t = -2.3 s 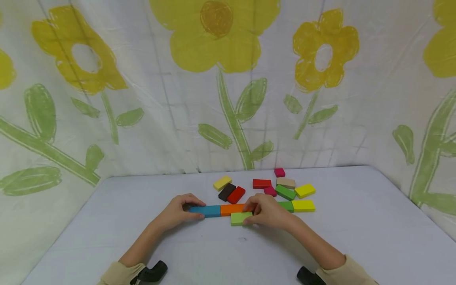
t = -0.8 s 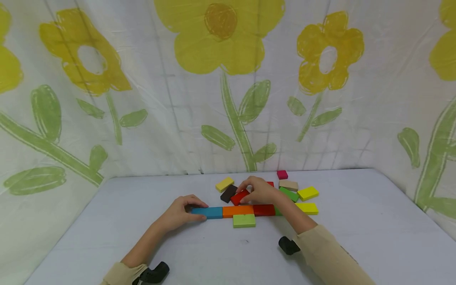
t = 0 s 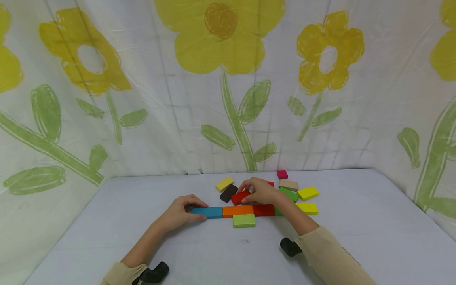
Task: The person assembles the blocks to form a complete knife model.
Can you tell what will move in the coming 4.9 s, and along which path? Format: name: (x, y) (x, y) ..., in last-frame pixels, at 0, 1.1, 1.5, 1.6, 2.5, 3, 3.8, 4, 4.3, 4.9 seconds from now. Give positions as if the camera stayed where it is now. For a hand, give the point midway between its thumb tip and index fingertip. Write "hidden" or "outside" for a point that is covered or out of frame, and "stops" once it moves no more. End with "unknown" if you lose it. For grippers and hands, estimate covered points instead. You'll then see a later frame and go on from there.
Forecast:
red rectangular block: (241, 198) (244, 205) (244, 212) (244, 218) (244, 232) stops
right hand: (237, 198) (241, 205) (241, 213) (240, 219) (240, 233) stops

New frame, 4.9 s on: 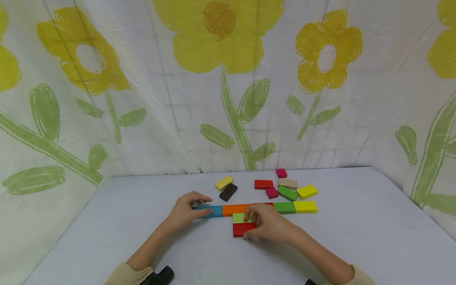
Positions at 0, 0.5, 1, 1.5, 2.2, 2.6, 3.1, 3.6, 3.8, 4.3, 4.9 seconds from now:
green rectangular block: (287, 193) (287, 193) (286, 192) (287, 192) (285, 189) (275, 191) (262, 205) (252, 222) (249, 229) (245, 240) (245, 242)
left hand: (209, 206) (219, 207) stops
right hand: (242, 229) (253, 210) (275, 188) (281, 192) (279, 190) (269, 193) (255, 205) (245, 222) (241, 228) (237, 241) (237, 243)

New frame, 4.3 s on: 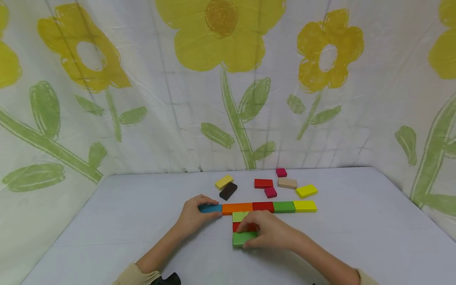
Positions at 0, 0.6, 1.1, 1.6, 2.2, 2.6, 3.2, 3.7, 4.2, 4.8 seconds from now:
bright yellow block: (306, 191) (306, 191) (306, 191) (306, 191) (306, 191) (306, 191) (306, 191) (306, 191) (305, 192) (285, 192)
left hand: (217, 209) (217, 209) (218, 209) (222, 208) (237, 222) (240, 228) stops
right hand: (237, 240) (237, 242) (238, 240) (241, 233) (267, 202) (273, 190) (290, 184) (297, 192) (299, 193) (279, 195)

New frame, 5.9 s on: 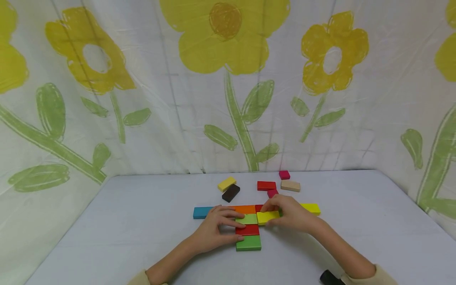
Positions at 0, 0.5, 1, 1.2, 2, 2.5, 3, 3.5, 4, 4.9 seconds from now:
dark brown block: (231, 192) (231, 192) (231, 192) (231, 192) (231, 192) (231, 192) (231, 192) (231, 193) (233, 194) (252, 192)
right hand: (260, 220) (262, 221) (263, 221) (263, 221) (265, 199) (251, 191) (231, 194) (228, 195) (230, 194) (251, 192)

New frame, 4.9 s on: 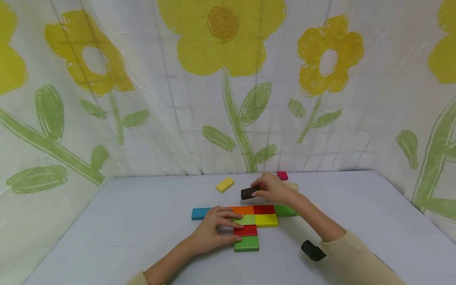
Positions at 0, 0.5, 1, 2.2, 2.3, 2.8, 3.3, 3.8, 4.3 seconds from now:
dark brown block: (250, 192) (261, 204) (272, 225) (269, 231) stops
right hand: (249, 193) (261, 205) (271, 228) (270, 234) (269, 234) (268, 233) (268, 232) (263, 221) (245, 199)

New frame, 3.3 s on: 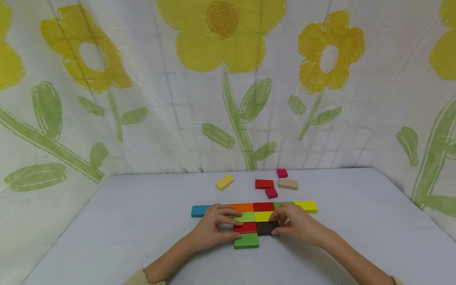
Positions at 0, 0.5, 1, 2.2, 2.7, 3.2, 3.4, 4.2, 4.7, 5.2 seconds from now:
pale yellow block: (224, 182) (224, 182) (224, 182) (229, 185) (230, 184) (238, 186) (243, 187) (264, 209) (269, 231) (272, 237)
right hand: (268, 230) (263, 218) (245, 197) (224, 186) (226, 185) (233, 186) (237, 188) (257, 210) (262, 232) (265, 240)

